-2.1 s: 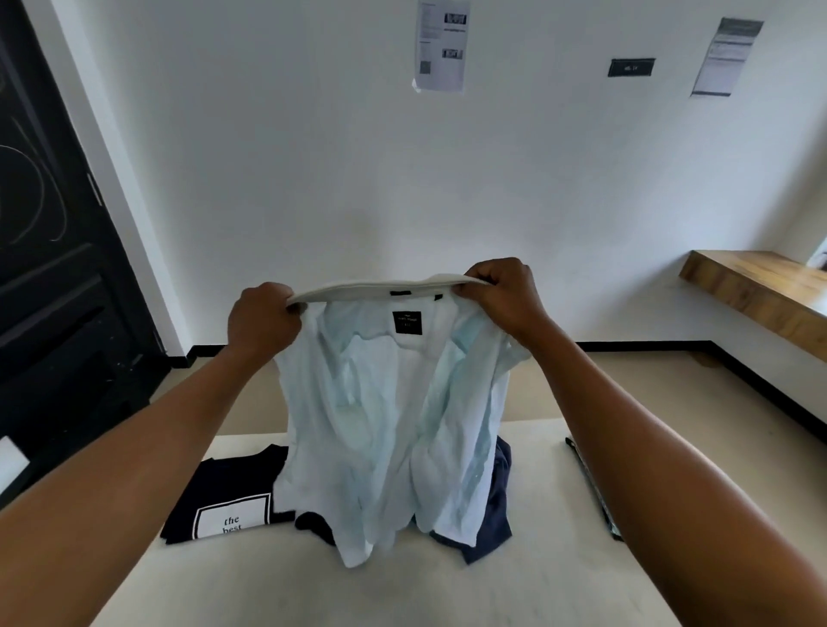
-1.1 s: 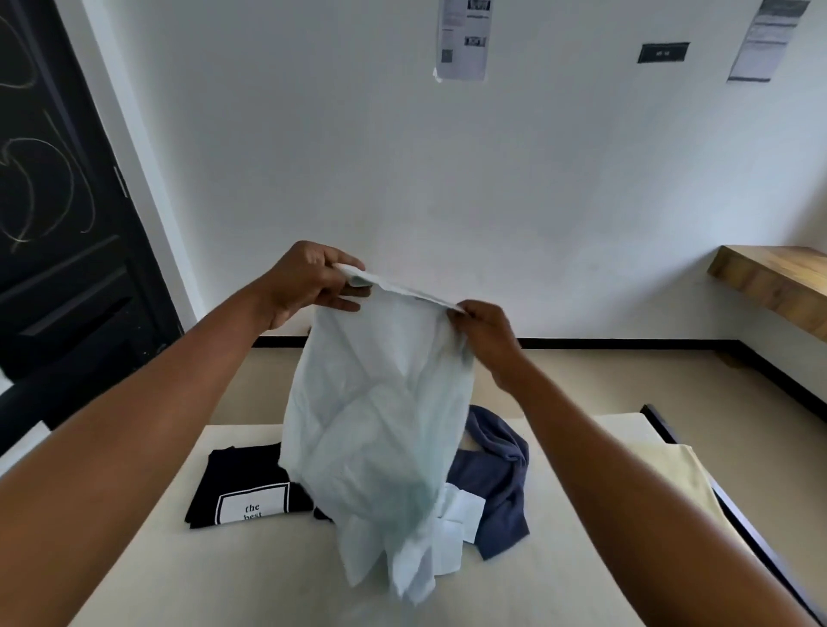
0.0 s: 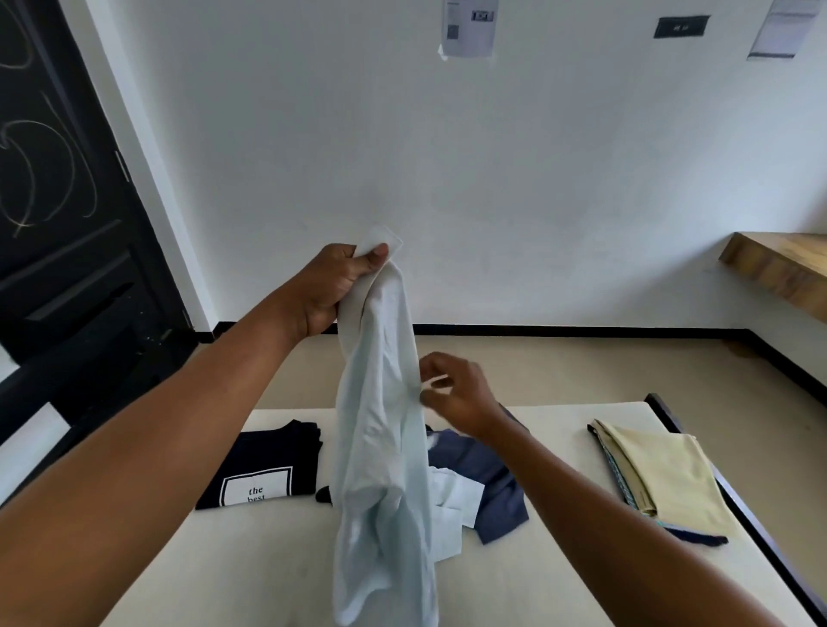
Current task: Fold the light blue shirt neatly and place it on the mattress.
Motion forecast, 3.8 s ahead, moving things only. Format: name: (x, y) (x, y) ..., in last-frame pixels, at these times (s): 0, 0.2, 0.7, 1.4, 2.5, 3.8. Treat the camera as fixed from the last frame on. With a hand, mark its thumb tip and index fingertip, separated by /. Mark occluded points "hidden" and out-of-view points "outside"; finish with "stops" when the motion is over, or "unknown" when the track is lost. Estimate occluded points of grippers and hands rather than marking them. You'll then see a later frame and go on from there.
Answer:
light blue button-up shirt: (384, 446) (378, 431) (375, 425) (413, 425) (382, 405) (380, 420)
left hand: (390, 246)/(385, 270) (373, 239)/(372, 260) (351, 233)/(355, 255) (358, 299)/(326, 267) (337, 279)/(322, 289) (349, 231)/(341, 245)
right hand: (418, 400)/(412, 379) (396, 392)/(413, 360) (389, 365)/(390, 366) (465, 296)/(460, 299) (439, 296)/(444, 301) (415, 356)/(427, 356)

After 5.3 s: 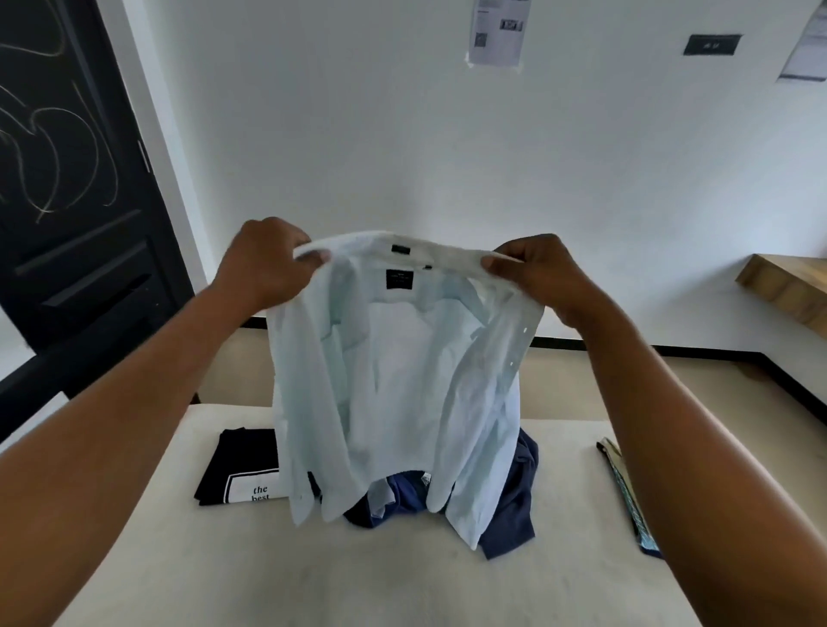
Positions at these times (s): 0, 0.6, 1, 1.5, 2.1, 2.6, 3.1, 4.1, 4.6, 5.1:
light blue button-up shirt: (398, 381) (393, 417) (385, 431) (392, 456) (388, 471) (343, 466) (343, 464) (344, 467) (352, 471) (347, 482)
left hand: (324, 254)/(303, 275) (362, 223)/(378, 226) (363, 266)/(352, 272) (371, 292)/(347, 300) (404, 300)/(389, 307) (388, 290)/(371, 305) (379, 283)/(364, 298) (375, 287)/(357, 301) (383, 292)/(372, 307) (380, 299)/(367, 315)
right hand: (490, 261)/(489, 269) (473, 243)/(460, 239) (441, 271)/(453, 285) (442, 269)/(457, 291) (406, 282)/(416, 285) (371, 370)/(389, 355) (403, 337)/(385, 319) (390, 356)/(393, 347) (414, 352)/(409, 346) (391, 360)/(396, 367)

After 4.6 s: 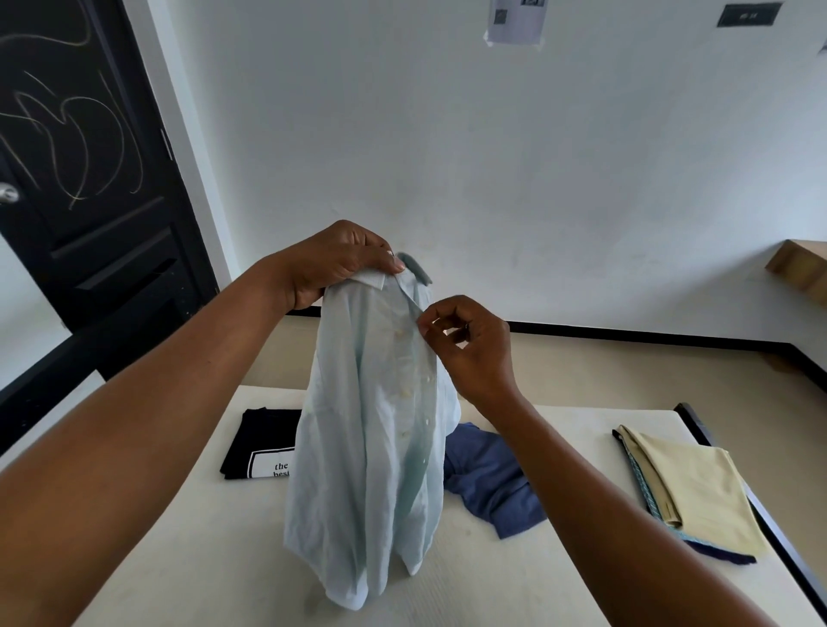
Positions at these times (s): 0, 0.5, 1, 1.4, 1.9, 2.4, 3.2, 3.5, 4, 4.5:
light blue button-up shirt: (371, 440) (367, 449) (403, 460) (411, 453) (397, 482) (400, 470) (399, 470) stops
left hand: (400, 269)/(390, 283) (398, 276)/(385, 292) (443, 307)/(432, 323) (434, 304)/(429, 309) (383, 352)/(370, 347) (404, 335)/(400, 334) (404, 335)/(399, 333) (406, 334)/(398, 336) (402, 341)/(397, 341) (403, 332)/(403, 338)
right hand: (430, 329)/(426, 322) (408, 335)/(413, 342) (445, 294)/(437, 301) (438, 298)/(430, 307) (452, 366)/(472, 348) (443, 331)/(462, 316) (416, 338)/(431, 320) (417, 338)/(429, 319) (414, 346)/(426, 324) (416, 336)/(413, 314)

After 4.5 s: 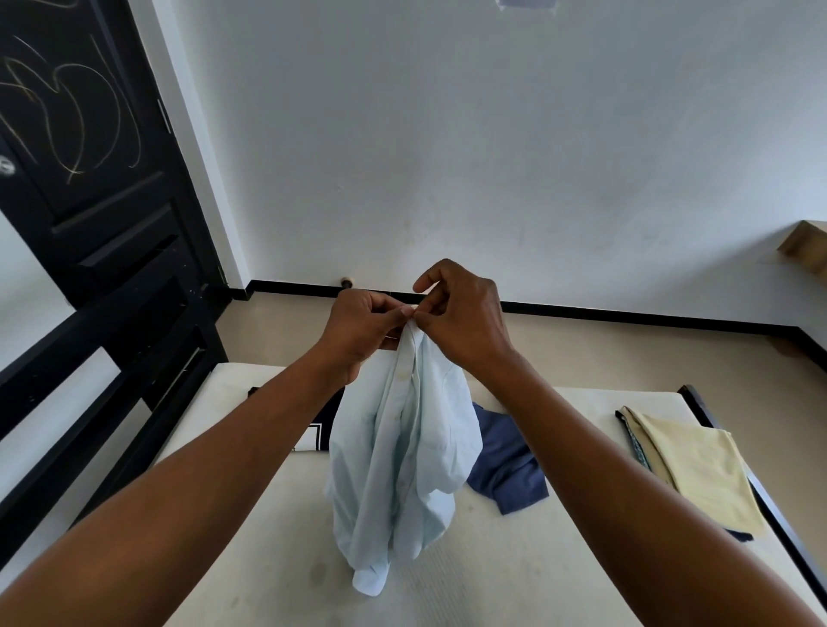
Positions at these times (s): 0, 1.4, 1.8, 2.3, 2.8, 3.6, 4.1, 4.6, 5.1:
light blue button-up shirt: (402, 450) (390, 437) (395, 419) (406, 417) (410, 429) (418, 486) (398, 478) (400, 461) (398, 445)
left hand: (411, 310)/(411, 316) (399, 272)/(398, 278) (398, 264)/(397, 273) (397, 256)/(398, 272) (430, 289)/(423, 295) (423, 342)/(418, 347) (382, 354)/(373, 357) (407, 340)/(398, 341) (407, 325)/(401, 326)
right hand: (425, 315)/(423, 292) (430, 337)/(436, 327) (408, 322)/(414, 330) (435, 274)/(426, 289) (435, 276)/(427, 293) (432, 334)/(428, 345) (437, 367)/(444, 357) (418, 339)/(434, 324) (414, 328)/(430, 312)

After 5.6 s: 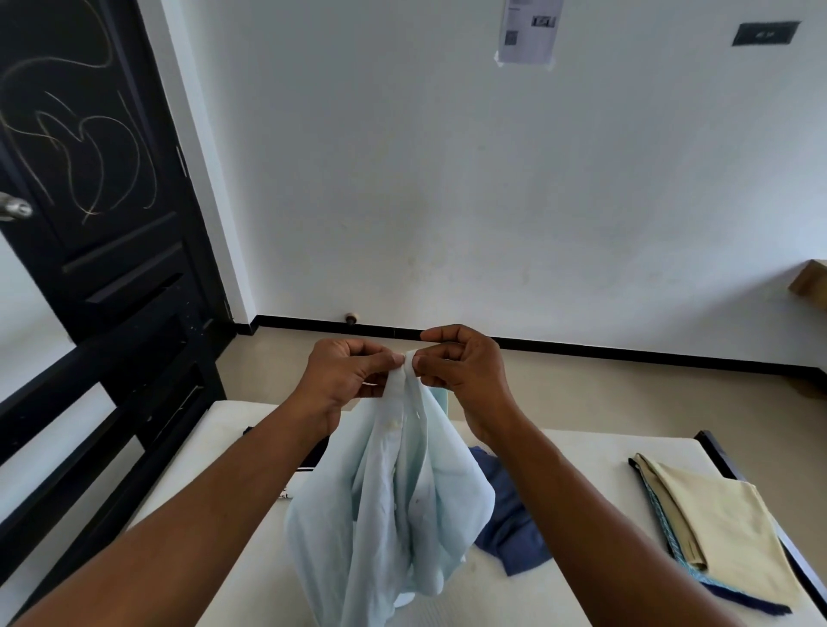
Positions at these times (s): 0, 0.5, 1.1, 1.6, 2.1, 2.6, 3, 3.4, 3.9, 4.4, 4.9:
light blue button-up shirt: (388, 498) (393, 531) (381, 532) (371, 519) (377, 506) (398, 531) (393, 529) (388, 541) (383, 547) stops
left hand: (399, 362)/(392, 360) (406, 369)/(404, 375) (391, 366)/(397, 377) (373, 335)/(379, 337) (380, 329)/(380, 339) (414, 367)/(407, 370) (382, 394)/(370, 399) (404, 410)/(387, 405) (395, 411)/(386, 408) (397, 411)/(387, 409) (395, 396)/(393, 403)
right hand: (416, 366)/(425, 343) (410, 371)/(414, 349) (404, 374)/(423, 355) (422, 394)/(429, 387) (395, 387)/(404, 394) (419, 362)/(413, 373) (438, 423)/(442, 408) (413, 412)/(436, 391) (406, 413)/(424, 393) (415, 410)/(421, 388) (405, 396)/(402, 374)

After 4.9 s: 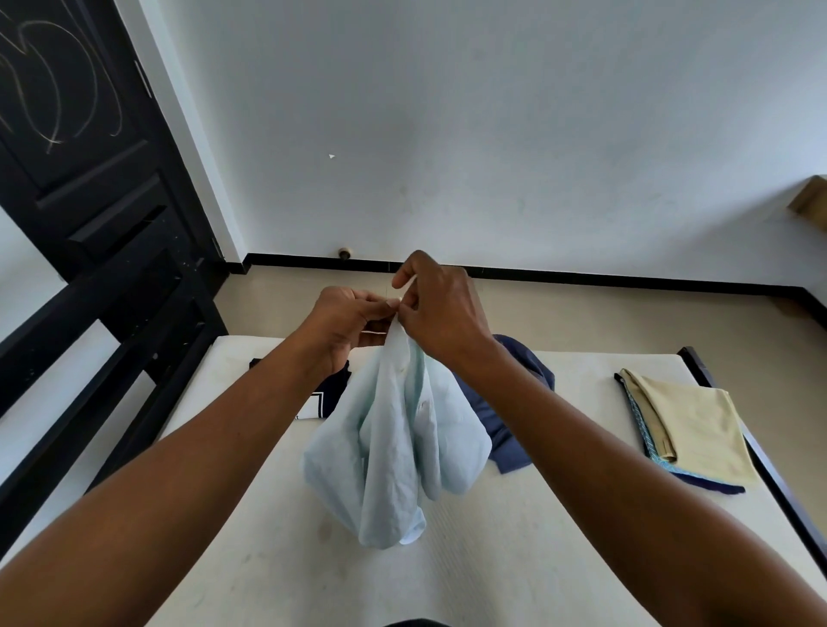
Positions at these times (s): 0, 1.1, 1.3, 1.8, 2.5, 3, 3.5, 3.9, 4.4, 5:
light blue button-up shirt: (394, 437) (382, 411) (384, 411) (409, 415) (400, 444) (387, 454) (396, 436) (402, 412) (394, 417) (399, 450)
left hand: (397, 306)/(395, 314) (384, 252)/(386, 256) (383, 254)/(384, 258) (430, 273)/(422, 275) (381, 337)/(377, 342) (391, 329)/(377, 334) (391, 303)/(384, 309) (407, 281)/(399, 285) (396, 286)/(387, 290) (391, 313)/(397, 323)
right hand: (407, 305)/(403, 284) (402, 312)/(402, 308) (400, 313)/(405, 316) (441, 258)/(436, 270) (442, 359)/(446, 343) (397, 332)/(418, 313) (421, 304)/(437, 288) (413, 283)/(428, 266) (419, 289)/(421, 269) (395, 312)/(399, 287)

